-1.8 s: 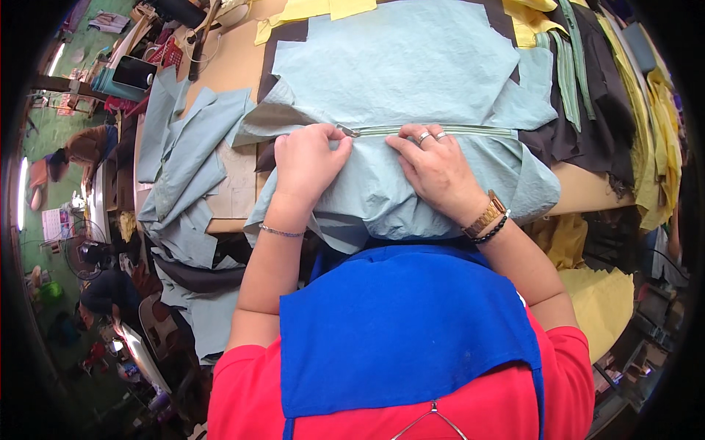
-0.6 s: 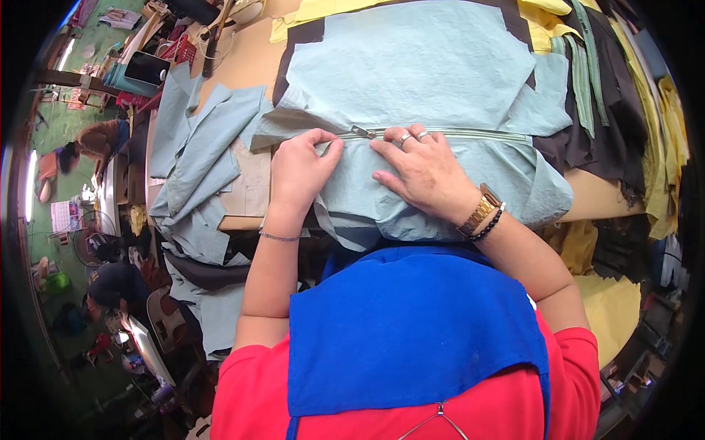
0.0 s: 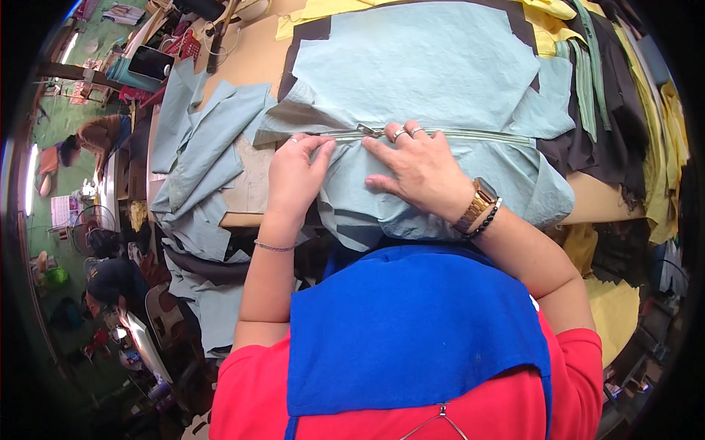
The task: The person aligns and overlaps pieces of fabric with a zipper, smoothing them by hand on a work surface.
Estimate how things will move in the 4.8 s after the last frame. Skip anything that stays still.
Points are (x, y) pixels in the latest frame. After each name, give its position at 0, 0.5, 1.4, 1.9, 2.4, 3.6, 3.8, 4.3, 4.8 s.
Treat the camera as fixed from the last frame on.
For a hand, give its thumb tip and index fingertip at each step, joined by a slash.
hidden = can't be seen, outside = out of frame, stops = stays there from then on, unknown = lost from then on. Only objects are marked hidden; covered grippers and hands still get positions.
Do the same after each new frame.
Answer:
light blue fabric assembly with zipper: (421, 125) (418, 123) (417, 116) (422, 120) (421, 119) (202, 149) (213, 145) (206, 169) (206, 169)
dark fabric panel with green zipper: (593, 121) (593, 121) (593, 121) (593, 121) (593, 121) (592, 121) (601, 112) (483, 143) (417, 144)
dark fabric panel with green zipper: (619, 101) (619, 101) (619, 101) (619, 101) (619, 101) (619, 101) (619, 101) (619, 101) (574, 113)
left hand: (332, 141)/(327, 138) (322, 145)/(318, 145) (327, 142)/(325, 132) (318, 140)/(319, 132) (314, 138)/(318, 132) (157, 175)/(149, 178) (175, 152)/(156, 145) (432, 165)/(452, 136) (310, 134)/(312, 103)
right hand: (373, 179)/(368, 139) (374, 179)/(373, 140) (358, 178)/(358, 136) (393, 182)/(385, 135) (486, 171)/(519, 125) (548, 65)/(560, 54) (572, 49)/(572, 45) (517, 103)/(538, 73) (552, 100)/(571, 77)

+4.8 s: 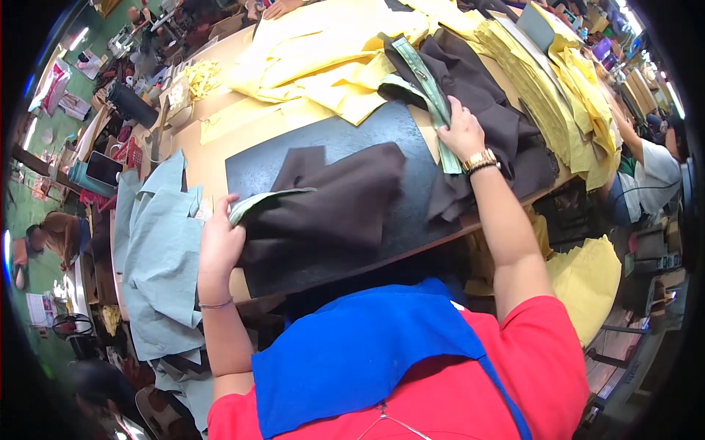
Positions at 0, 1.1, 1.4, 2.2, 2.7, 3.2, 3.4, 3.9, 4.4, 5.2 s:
dark fabric panel with green zipper: (325, 209) (291, 122) (295, 116) (303, 151) (301, 151) (301, 151) (301, 151) (306, 148) (307, 156) (315, 152)
dark fabric panel with green zipper: (468, 126) (485, 100) stops
left hand: (240, 222)/(237, 196) (184, 130)/(184, 111) (224, 186)/(240, 171) (308, 243)/(271, 201) (326, 234)/(287, 189) (326, 229)/(287, 184) (326, 229)/(287, 184) (324, 236)/(285, 189) (322, 238)/(285, 190) (292, 209)/(289, 210)
right hand: (442, 125)/(454, 96) (364, 12)/(338, 3) (414, 119)/(382, 118) (369, 200)/(371, 171) (306, 195)/(309, 193) (324, 207)/(328, 202) (307, 193)/(313, 190) (307, 203)/(309, 200) (317, 220)/(319, 210) (332, 206)/(325, 204)

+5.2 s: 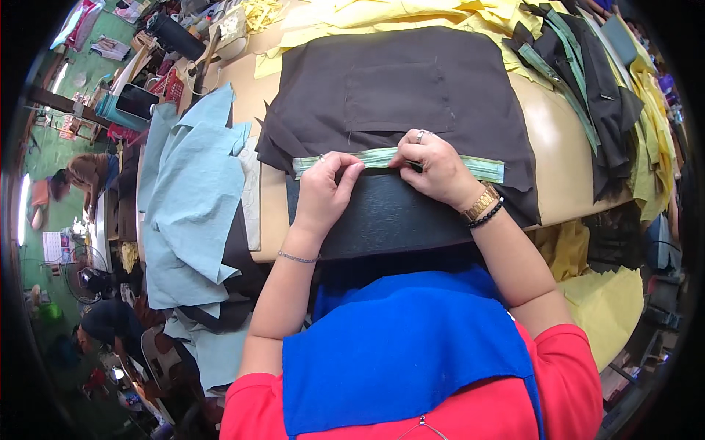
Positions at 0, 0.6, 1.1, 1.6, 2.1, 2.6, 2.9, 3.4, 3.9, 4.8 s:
light blue fabric assembly with zipper: (194, 203) (194, 203) (194, 203) (194, 203) (194, 203) (194, 203) (194, 203) (194, 203) (194, 203) (207, 227)
dark fabric panel with green zipper: (397, 101) (396, 102) (397, 101) (397, 102) (398, 102) (396, 102) (398, 96) (397, 92) (413, 91) (413, 91)
left hand: (358, 163)/(354, 163) (284, 105)/(284, 103) (361, 163)/(363, 157) (337, 140)/(341, 135) (359, 154)/(359, 148) (322, 128)/(327, 129) (357, 187)/(344, 151) (346, 210)/(330, 166) (215, 185)/(192, 170) (170, 212)/(160, 211)
right hand: (405, 167)/(398, 163) (405, 169)/(404, 167) (402, 168)/(402, 165) (404, 167)/(402, 165) (403, 168)/(402, 165) (401, 170)/(401, 168) (404, 175)/(402, 158) (471, 180)/(488, 133) (483, 174)/(498, 129) (489, 167)/(493, 135)

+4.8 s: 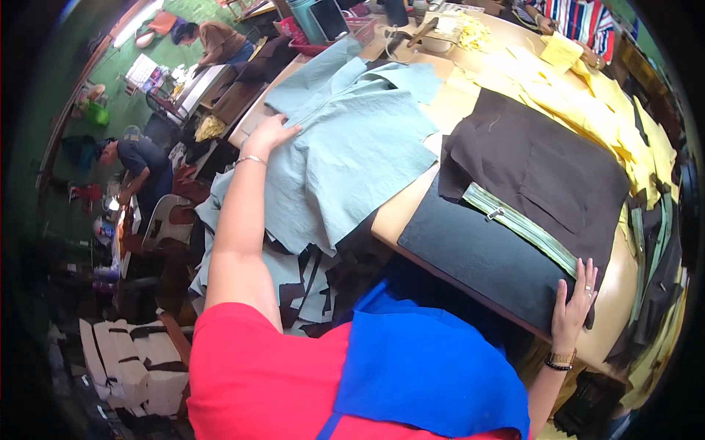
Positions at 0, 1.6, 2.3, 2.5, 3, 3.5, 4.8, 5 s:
light blue fabric assembly with zipper: (331, 159) (277, 247) (277, 247) (277, 247) (277, 247) hidden hidden hidden
light blue fabric panel: hidden (347, 119) (468, 189) (473, 194) (458, 201) (417, 206) (519, 360) (486, 294)
left hand: (306, 123)/(294, 114) (288, 113)/(279, 113) (486, 322)/(506, 318) (458, 288)/(472, 289) (407, 193)/(430, 185) (337, 157)/(329, 128) (357, 284)/(374, 287) (399, 212)/(407, 207)
right hand: (566, 283)/(583, 263) (564, 282)/(581, 261) (561, 284)/(582, 263) (563, 283)/(582, 263) (547, 282)/(570, 260) (513, 278)/(537, 248) (568, 413)/(589, 387) (561, 313)/(564, 309)

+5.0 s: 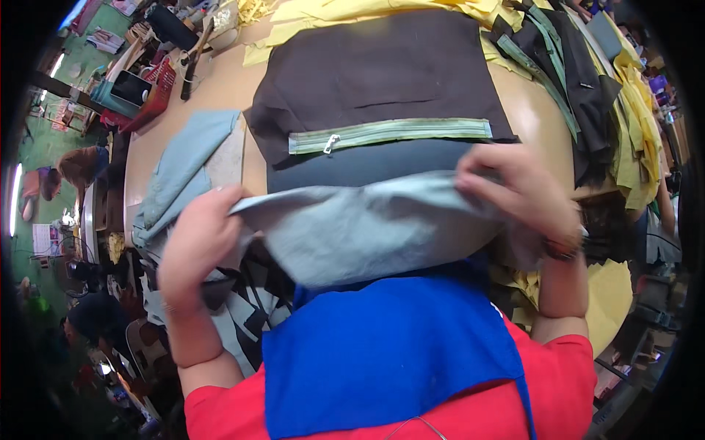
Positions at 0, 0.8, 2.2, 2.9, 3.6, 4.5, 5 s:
light blue fabric panel: (369, 225) (368, 201) (394, 194) (394, 190) (394, 191) (424, 172) (417, 181)
left hand: (237, 216)/(243, 205) (321, 138)/(323, 125) (381, 153)/(374, 151) (377, 141)/(365, 140) (380, 141)/(366, 141) (423, 194)/(413, 146) (428, 194)/(416, 142)
right hand: (466, 188)/(468, 182) (381, 161)/(387, 154) (424, 146)/(429, 145) (420, 138)/(424, 139) (420, 138)/(426, 140) (536, 114)/(531, 85) (452, 145)/(458, 138)

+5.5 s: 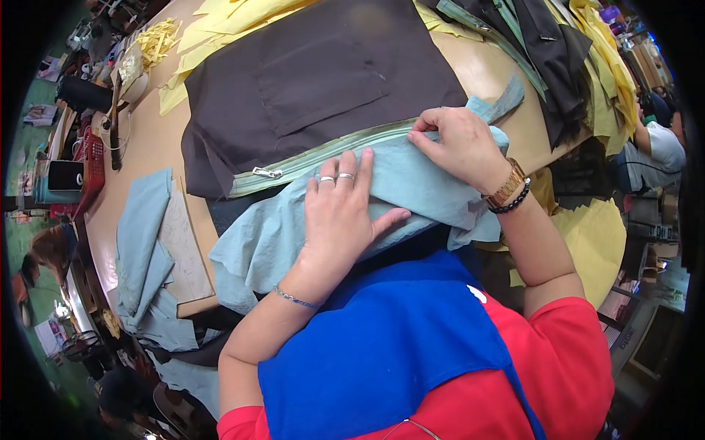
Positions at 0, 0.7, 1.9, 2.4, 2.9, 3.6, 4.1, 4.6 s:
light blue fabric panel: (380, 189) (387, 189) (391, 187) (392, 188) (396, 189) (397, 190) (398, 190) (391, 194)
left hand: (403, 213)/(365, 152) (414, 218)/(376, 145) (417, 218)/(380, 147) (421, 216)/(380, 147) (441, 208)/(406, 138) (443, 206)/(417, 134) stops
right hand: (415, 134)/(421, 132) (415, 138)/(420, 135) (425, 131)/(429, 128) (423, 130)/(430, 129) (441, 133)/(447, 129) (451, 126)/(457, 125) (454, 126)/(459, 126) (450, 127)/(464, 125)

